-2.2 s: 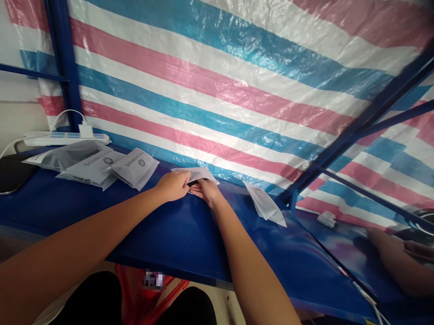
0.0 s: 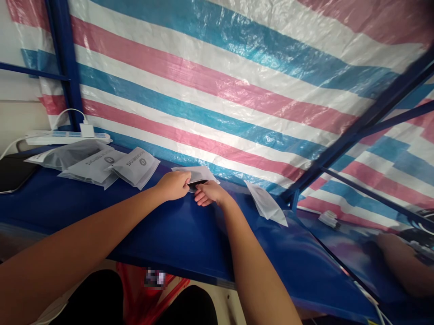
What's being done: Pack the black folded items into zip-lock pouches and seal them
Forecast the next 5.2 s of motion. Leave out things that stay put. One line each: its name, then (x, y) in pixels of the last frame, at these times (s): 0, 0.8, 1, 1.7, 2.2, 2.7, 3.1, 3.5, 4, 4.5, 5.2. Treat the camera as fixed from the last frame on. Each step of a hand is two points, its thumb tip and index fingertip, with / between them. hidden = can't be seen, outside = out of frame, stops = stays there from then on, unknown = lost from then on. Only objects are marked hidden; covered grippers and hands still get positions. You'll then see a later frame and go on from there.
frosted zip-lock pouch: (197, 174) (193, 175) (192, 175) (182, 168) (182, 167) (190, 169) (196, 172) (198, 173) (195, 173) (213, 178) (226, 189)
left hand: (184, 185)/(186, 185) (179, 183)/(182, 184) (178, 179)/(182, 179) (191, 180)/(194, 182) (190, 178)/(190, 180) (184, 173)/(186, 174) (177, 165)/(178, 166) (180, 170)/(181, 168) (184, 173)/(184, 175) (182, 180)/(185, 175) (183, 182)/(186, 178)
right hand: (196, 188)/(195, 194) (212, 186)/(211, 182) (203, 183)/(205, 181) (195, 184)/(189, 183) (194, 181)/(190, 186) (200, 174)/(197, 177) (221, 168)/(218, 171) (221, 174)/(221, 171) (207, 178)/(207, 178) (211, 189)/(214, 187) (212, 187)/(212, 183)

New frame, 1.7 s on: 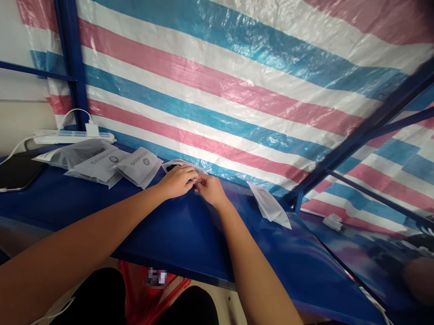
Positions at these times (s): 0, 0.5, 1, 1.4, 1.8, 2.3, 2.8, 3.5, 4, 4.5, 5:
frosted zip-lock pouch: (186, 168) (186, 168) (194, 170) (199, 172) (201, 174) (198, 174) (216, 179) (230, 190) (251, 195) (259, 197) (266, 202)
left hand: (194, 180)/(197, 183) (193, 179)/(193, 180) (187, 173)/(189, 174) (180, 165)/(182, 166) (183, 170)/(184, 169) (187, 174)/(187, 175) (185, 180)/(188, 175) (186, 182)/(189, 178) (185, 183)/(188, 178) (181, 175)/(183, 172) (153, 159)/(147, 152)
right hand: (197, 184)/(192, 184) (197, 181)/(193, 186) (203, 175)/(200, 177) (224, 169)/(221, 172) (224, 175)/(224, 172) (210, 179)/(210, 179) (214, 189)/(217, 188) (214, 188)/(214, 184) (233, 193)/(238, 190) (241, 197)/(246, 193) (242, 194)/(249, 192)

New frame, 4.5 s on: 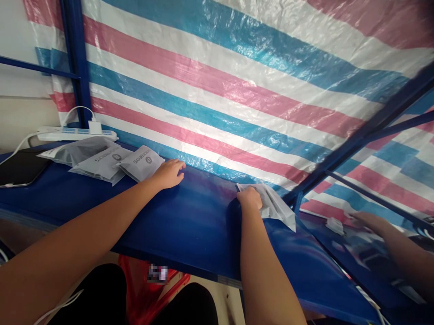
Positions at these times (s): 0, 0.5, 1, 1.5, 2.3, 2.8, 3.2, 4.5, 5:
frosted zip-lock pouch with printed logo: (142, 163) (147, 167) (178, 181) (178, 179) (182, 173) (176, 171) (175, 170) (182, 170) (182, 170)
left hand: (183, 173)/(185, 170) (155, 158)/(149, 150) (190, 182)/(192, 170) (194, 183)/(195, 171) (187, 179)/(197, 170) (197, 184)/(203, 182) (199, 184)/(198, 186) (192, 177)/(191, 179) (192, 178)/(192, 180)
right hand: (241, 197)/(246, 193) (242, 194)/(249, 192) (200, 182)/(201, 181) (198, 185)/(198, 181) (200, 183)/(199, 178) (199, 182)/(199, 179) (197, 183)/(197, 179) (203, 179)/(202, 176) (203, 181)/(203, 176)

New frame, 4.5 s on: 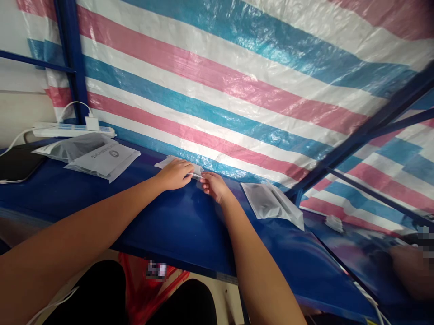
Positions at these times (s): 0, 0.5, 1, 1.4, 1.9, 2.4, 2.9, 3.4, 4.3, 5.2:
frosted zip-lock pouch with printed logo: (180, 167) (181, 167) (187, 168) (196, 167) (198, 168) (200, 168) (199, 168) (199, 169) (203, 173) (197, 175)
left hand: (191, 174)/(190, 176) (191, 175)/(191, 178) (186, 173)/(187, 173) (178, 166)/(177, 167) (178, 165)/(181, 166) (181, 166)/(182, 168) (181, 167)/(181, 170) (182, 174)/(183, 174) (193, 174)/(189, 178) (188, 164)/(184, 173)
right hand: (202, 176)/(201, 173) (202, 178)/(202, 173) (204, 178)/(205, 172) (216, 175)/(218, 173) (219, 174)/(221, 175) (221, 176)/(223, 176) (212, 169)/(213, 172) (206, 179)/(200, 172) (209, 176)/(210, 172) (200, 176)/(197, 178)

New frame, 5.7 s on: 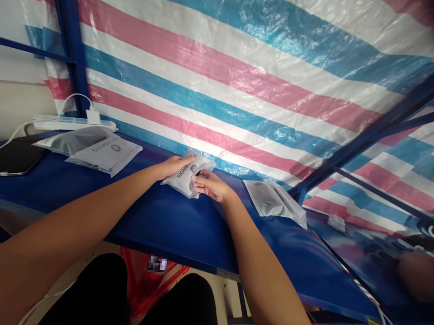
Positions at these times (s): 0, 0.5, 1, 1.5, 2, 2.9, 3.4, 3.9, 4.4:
black folded fabric item: (193, 176) (195, 176) (196, 176) (196, 175) (196, 177) (199, 178) (203, 177) (205, 175) (205, 175)
right hand: (193, 178)/(194, 174) (195, 174)/(194, 172) (200, 165)/(195, 170) (204, 173)/(200, 172) (196, 170)/(193, 168) (197, 168)/(196, 164) (198, 165)/(196, 162) (201, 162)/(198, 162) (202, 163)/(199, 162)

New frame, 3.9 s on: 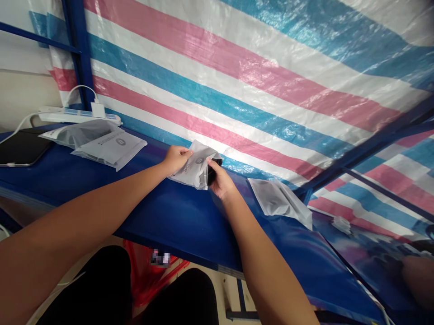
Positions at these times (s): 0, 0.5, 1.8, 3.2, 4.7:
black folded fabric item: (210, 172) (211, 172) (213, 173) hidden (216, 158)
left hand: (194, 152)/(193, 157) (194, 151)/(192, 157) (190, 155)/(186, 161) (197, 165)/(192, 163) (189, 156)/(190, 159)

